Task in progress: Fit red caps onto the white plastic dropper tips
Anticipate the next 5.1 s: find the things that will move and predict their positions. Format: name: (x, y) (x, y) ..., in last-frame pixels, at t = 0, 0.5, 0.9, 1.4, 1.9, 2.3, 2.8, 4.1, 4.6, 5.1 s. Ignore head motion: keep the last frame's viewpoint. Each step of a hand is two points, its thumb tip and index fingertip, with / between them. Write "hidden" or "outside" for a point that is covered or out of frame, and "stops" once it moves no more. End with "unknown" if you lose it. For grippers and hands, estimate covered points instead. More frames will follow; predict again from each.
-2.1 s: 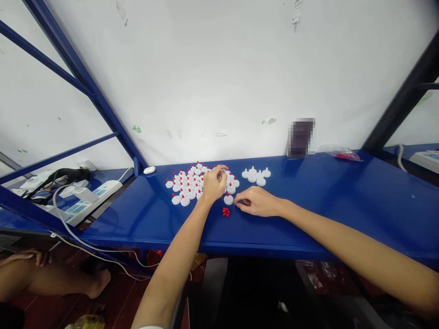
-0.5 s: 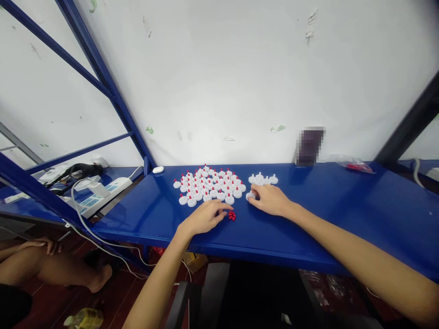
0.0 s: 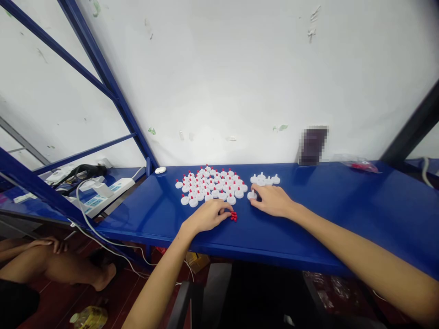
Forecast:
white plastic dropper tip: (252, 195) (252, 217) (251, 213) (251, 203) (250, 201) (250, 202) (248, 191) (262, 179) (257, 186) (253, 188)
small red cap: hidden (251, 169) (238, 175) hidden hidden hidden (253, 176) (251, 182) stops
left hand: (232, 213)/(235, 214) (249, 174)/(251, 173) (236, 176)/(239, 175) (209, 173)/(212, 172) (223, 188)/(220, 189) (220, 189)/(220, 191) (253, 176)/(251, 177) (254, 183)/(252, 185) (252, 179)/(249, 180) (256, 181)/(253, 183)
right hand: (252, 197)/(254, 193) (250, 197)/(252, 202) (248, 218)/(255, 215) (248, 205)/(254, 206) (247, 205)/(253, 206) (247, 205)/(253, 205) (247, 195)/(250, 195) (262, 182)/(261, 184) (253, 189)/(251, 179) (248, 193)/(248, 177)

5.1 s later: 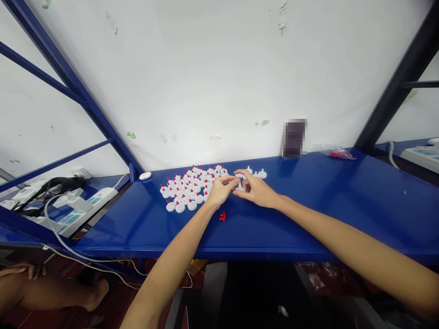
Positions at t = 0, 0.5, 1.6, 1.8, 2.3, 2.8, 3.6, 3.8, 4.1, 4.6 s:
left hand: (241, 180)/(239, 182) (237, 180)/(238, 185) (238, 190)/(237, 190) (238, 189)/(237, 191) (238, 188)/(240, 184) (237, 188)/(238, 185) (230, 187)/(233, 186) (227, 189)/(232, 189) (230, 191)/(232, 191) (238, 191)/(240, 185)
right hand: (235, 193)/(234, 177) (237, 184)/(234, 176) (240, 190)/(237, 185) (240, 189)/(240, 186) (239, 187)/(241, 188) (238, 187)/(240, 187) (253, 172)/(253, 166) (255, 175)/(254, 171) (252, 176)/(251, 177) (250, 179)/(247, 175)

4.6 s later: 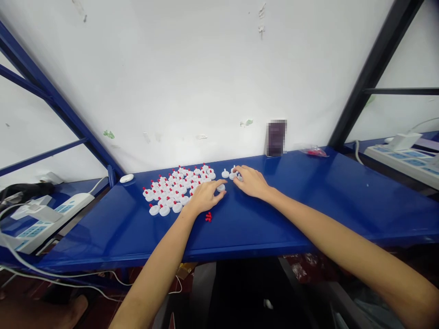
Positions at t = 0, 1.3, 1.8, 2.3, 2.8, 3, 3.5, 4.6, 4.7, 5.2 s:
white plastic dropper tip: (221, 188) hidden (210, 188) (210, 188) hidden hidden hidden hidden hidden hidden
white plastic dropper tip: (233, 175) (219, 200) (219, 200) (219, 200) (221, 195) (224, 181) (223, 180) (225, 185) stops
small red cap: hidden (208, 215) (216, 191) (217, 193) (219, 188) (227, 172) (225, 173) (226, 179) stops
left hand: (224, 191)/(226, 185) (214, 182)/(214, 186) (204, 176)/(205, 185) (204, 177)/(205, 187) (210, 176)/(215, 180) (218, 185)/(223, 177) (220, 184)/(222, 183) (224, 186)/(223, 183) (224, 186)/(224, 184) (225, 186)/(227, 188)
right hand: (235, 178)/(233, 174) (213, 216)/(208, 217) (219, 193)/(216, 194) (220, 196)/(217, 197) (220, 191)/(219, 189) (225, 177)/(228, 175) (222, 187)/(224, 177) (225, 185)/(226, 186) stops

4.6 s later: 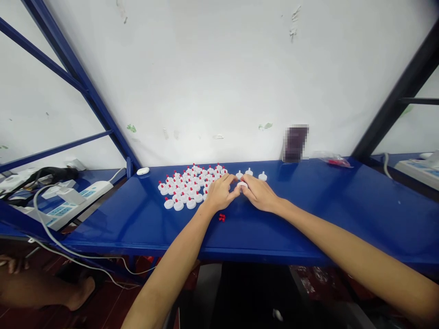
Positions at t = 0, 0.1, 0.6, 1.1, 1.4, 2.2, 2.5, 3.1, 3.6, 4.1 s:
white plastic dropper tip: (241, 186) (241, 186) (242, 186) (238, 189) (234, 187) (230, 190) (228, 192) (223, 194) hidden hidden
white plastic dropper tip: (263, 176) (263, 176) (263, 176) (263, 176) (261, 177) (257, 178) (242, 186) (219, 167) (227, 172) (228, 173)
left hand: (239, 186)/(238, 184) (240, 187)/(240, 185) (241, 187)/(242, 189) (243, 190)/(240, 187) (242, 190)/(240, 183) (234, 189)/(233, 187) (232, 188)/(237, 181) (222, 171)/(218, 165) (226, 175)/(224, 169) (228, 177)/(226, 171)
right hand: (241, 186)/(241, 187) (240, 186)/(242, 189) (240, 187)/(243, 189) (242, 193)/(235, 184) (251, 182)/(246, 177) (258, 175)/(257, 176) (245, 183)/(242, 183) (236, 202)/(233, 200) (230, 220)/(218, 215) (229, 213)/(226, 214)

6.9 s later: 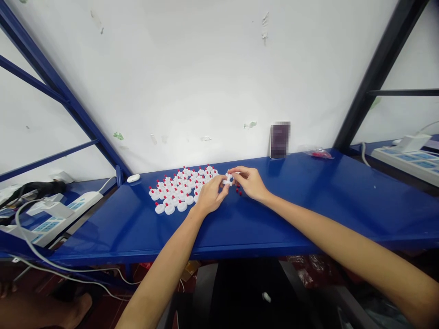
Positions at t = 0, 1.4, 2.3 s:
right hand: (231, 174)/(227, 174) (230, 184)/(230, 174) (229, 184)/(229, 185)

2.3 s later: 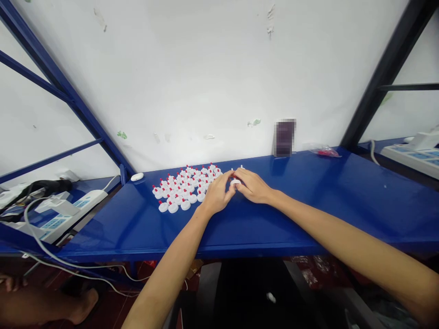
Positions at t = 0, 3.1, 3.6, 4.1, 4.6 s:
white plastic dropper tip: (235, 183) (220, 190) (220, 190) hidden hidden
small red cap: (234, 175) (220, 184) (220, 184) hidden hidden
right hand: (234, 183)/(233, 183) (246, 178)/(245, 178) (244, 182)/(243, 182) (241, 174)/(238, 176) (242, 174)/(237, 173)

